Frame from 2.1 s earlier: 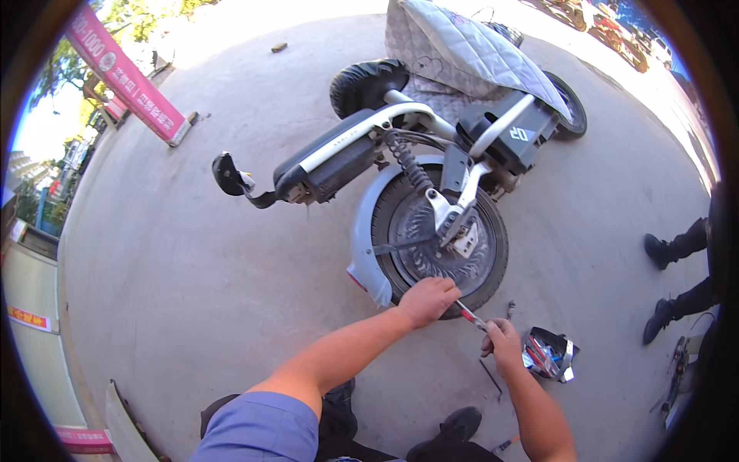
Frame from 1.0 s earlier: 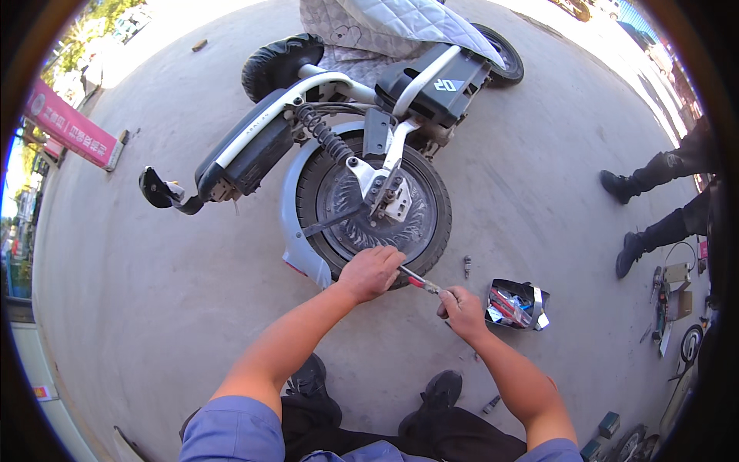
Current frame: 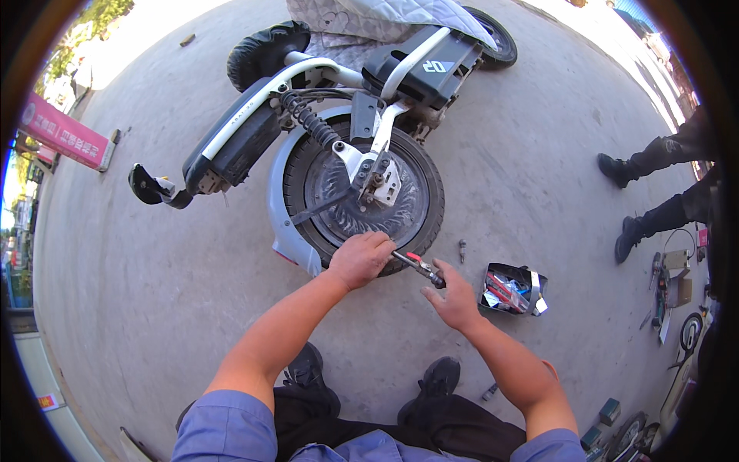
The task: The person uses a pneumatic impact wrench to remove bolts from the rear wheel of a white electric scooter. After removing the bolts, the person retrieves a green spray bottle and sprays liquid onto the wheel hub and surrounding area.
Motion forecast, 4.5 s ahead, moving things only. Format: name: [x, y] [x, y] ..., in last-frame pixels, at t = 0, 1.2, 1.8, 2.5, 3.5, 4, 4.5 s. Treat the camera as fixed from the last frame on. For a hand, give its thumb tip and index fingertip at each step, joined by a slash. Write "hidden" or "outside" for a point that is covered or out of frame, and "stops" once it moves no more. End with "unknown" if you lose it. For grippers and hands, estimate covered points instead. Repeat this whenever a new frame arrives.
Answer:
orange air hose with coupler: [491, 392] [491, 392] [491, 392] [491, 392] [491, 392] [556, 367] [536, 410]
left hand: [387, 259]/[390, 248] [389, 259]/[390, 247] [389, 259]/[388, 246] [413, 274]/[407, 261] [420, 266]/[422, 251] [405, 284]/[412, 261] [413, 284]/[414, 268]
right hand: [429, 282]/[436, 268] [414, 280]/[424, 268] [417, 269]/[422, 274] [422, 283]/[418, 274] [417, 282]/[418, 266] [488, 400]/[486, 393] [443, 312]/[444, 286]

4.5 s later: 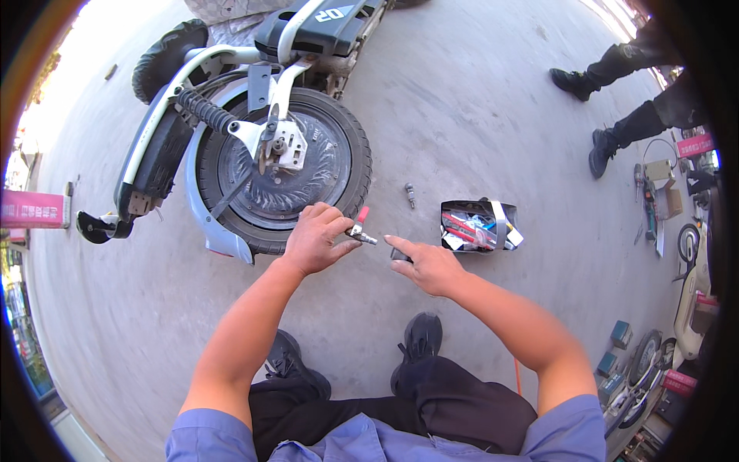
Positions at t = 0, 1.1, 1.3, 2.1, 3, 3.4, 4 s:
orange air hose with coupler: [517, 372] [453, 342] [461, 350] [467, 370] [484, 372] stops
left hand: [355, 245]/[351, 229] [365, 247]/[358, 235] [364, 246]/[358, 235] [352, 242]/[349, 226] [348, 237]/[344, 204] stops
right hand: [396, 269]/[392, 240] [376, 250]/[393, 246] [370, 247]/[389, 245] [363, 247]/[365, 210] [355, 211]/[366, 222] [356, 210]/[371, 218] [358, 207]/[371, 219]

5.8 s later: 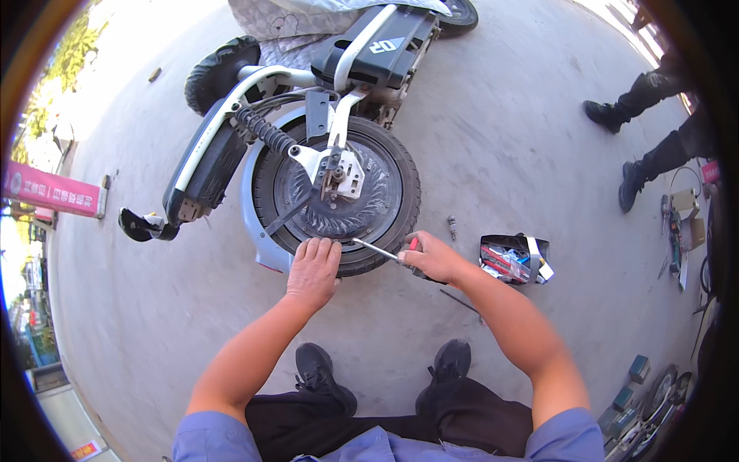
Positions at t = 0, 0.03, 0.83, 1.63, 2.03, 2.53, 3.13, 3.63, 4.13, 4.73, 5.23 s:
orange air hose with coupler: [423, 275] [425, 275] hidden hidden [432, 296] [458, 336] [465, 320] [491, 312] [555, 368] [568, 362] [584, 349]
left hand: [338, 278]/[337, 245] [335, 277]/[335, 244] [328, 275]/[333, 251] [329, 276]/[334, 254] [329, 277]/[333, 255] [332, 277]/[335, 255] [393, 279]/[392, 256] [391, 279]/[385, 269] [385, 249]/[403, 254] [392, 250]/[405, 255] [387, 246]/[403, 255]
right hand: [400, 256]/[411, 253] [399, 257]/[410, 253] [392, 253]/[410, 254] [396, 254]/[406, 252] [395, 256]/[398, 257] [394, 257]/[390, 259] [404, 247]/[398, 252] [414, 280]/[406, 271] [407, 267]/[405, 265] [493, 336]/[502, 328] [471, 311]/[470, 303]

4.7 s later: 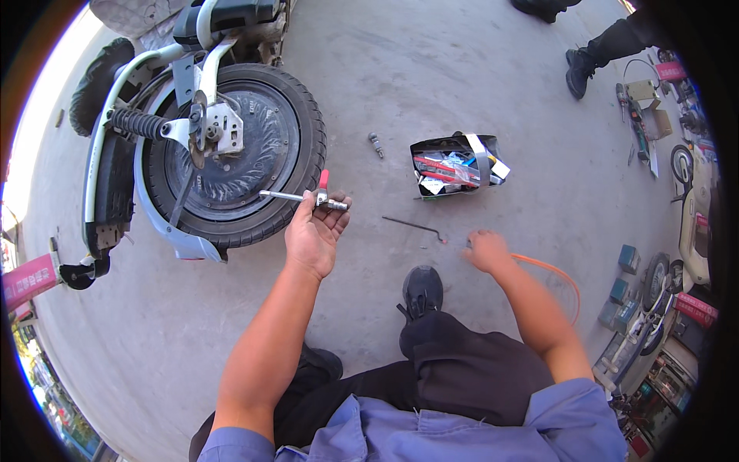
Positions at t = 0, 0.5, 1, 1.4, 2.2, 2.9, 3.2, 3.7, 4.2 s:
orange air hose with coupler: [554, 270] [566, 252] stops
thin black L-shaped rod: [413, 225] [408, 221] [409, 243] [393, 220] [397, 222] [392, 213] [388, 210] [382, 209] [403, 213]
left hand: [307, 192]/[325, 192] [300, 189]/[323, 193] [359, 242]/[365, 248] [392, 233]/[403, 231] [356, 212]/[367, 205] [357, 203]/[364, 201] [353, 202]/[358, 198] [354, 200]/[359, 199] [357, 196]/[362, 199]
right hand: [461, 251]/[469, 240] [429, 229]/[425, 222] [421, 249]/[426, 242] [395, 237]/[400, 229] [415, 229]/[420, 222] [405, 222]/[410, 215] [399, 218]/[404, 212] [388, 215]/[392, 208] [427, 230]/[427, 222]

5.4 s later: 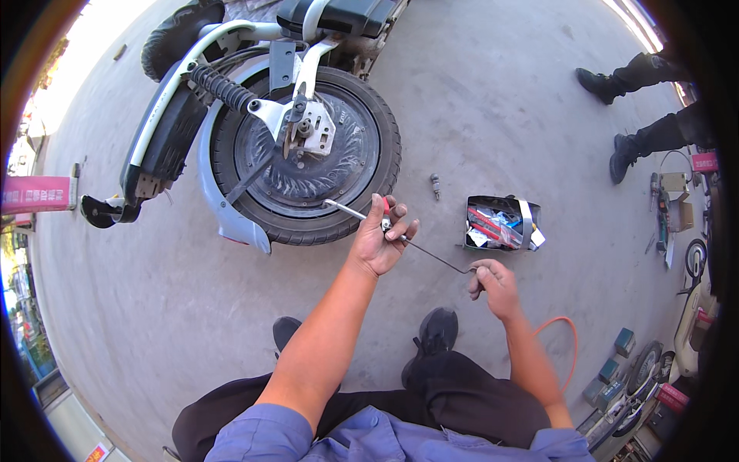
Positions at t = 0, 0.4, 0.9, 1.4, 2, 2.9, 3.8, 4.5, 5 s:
metal valve tool with red lever: [375, 221] [370, 221] [370, 226] [371, 225] [372, 222] [364, 222] stops
thin black L-shaped rod: [439, 259] [439, 251] [433, 262] [431, 258] [408, 247] [405, 248] [396, 246] [402, 245] [402, 248]
left hand: [371, 195]/[390, 206] [369, 195]/[383, 203] [354, 193]/[371, 217] [366, 192]/[373, 219] [375, 202]/[383, 213] [373, 204]/[378, 216] [368, 202]/[373, 214] stops
right hand: [478, 269]/[470, 269] [473, 262]/[464, 276] [464, 277]/[464, 297] [457, 266]/[462, 292] [421, 226]/[407, 241] [444, 216]/[435, 198] [432, 212]/[423, 199] [421, 213]/[409, 212] [402, 260]/[405, 243]

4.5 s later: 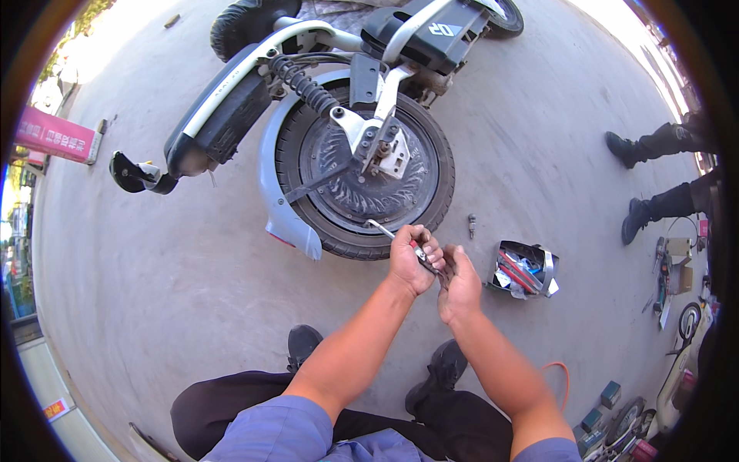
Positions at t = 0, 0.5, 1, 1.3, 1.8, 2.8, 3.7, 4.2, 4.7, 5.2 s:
metal valve tool with red lever: [412, 247] [412, 245] [413, 247] [414, 247] [412, 249] [392, 249] [402, 248] stops
thin black L-shaped rod: [442, 275] [445, 278] [441, 273] [443, 273] [456, 287] [476, 332] hidden hidden hidden hidden
left hand: [419, 227]/[422, 239] [418, 226]/[421, 238] [419, 229]/[421, 240] [420, 228]/[422, 239] [416, 222]/[421, 237] [402, 250]/[414, 255] [405, 240]/[424, 240] [406, 246]/[420, 253] [409, 249]/[422, 248] [405, 248]/[423, 255]
right hand: [462, 248]/[448, 246] [439, 288]/[445, 273] [441, 278]/[445, 275] [442, 277]/[445, 276] [472, 307]/[475, 299] [415, 259]/[407, 276] [424, 269]/[419, 285] [428, 264]/[421, 281] [428, 269]/[426, 274] [425, 269]/[423, 282]

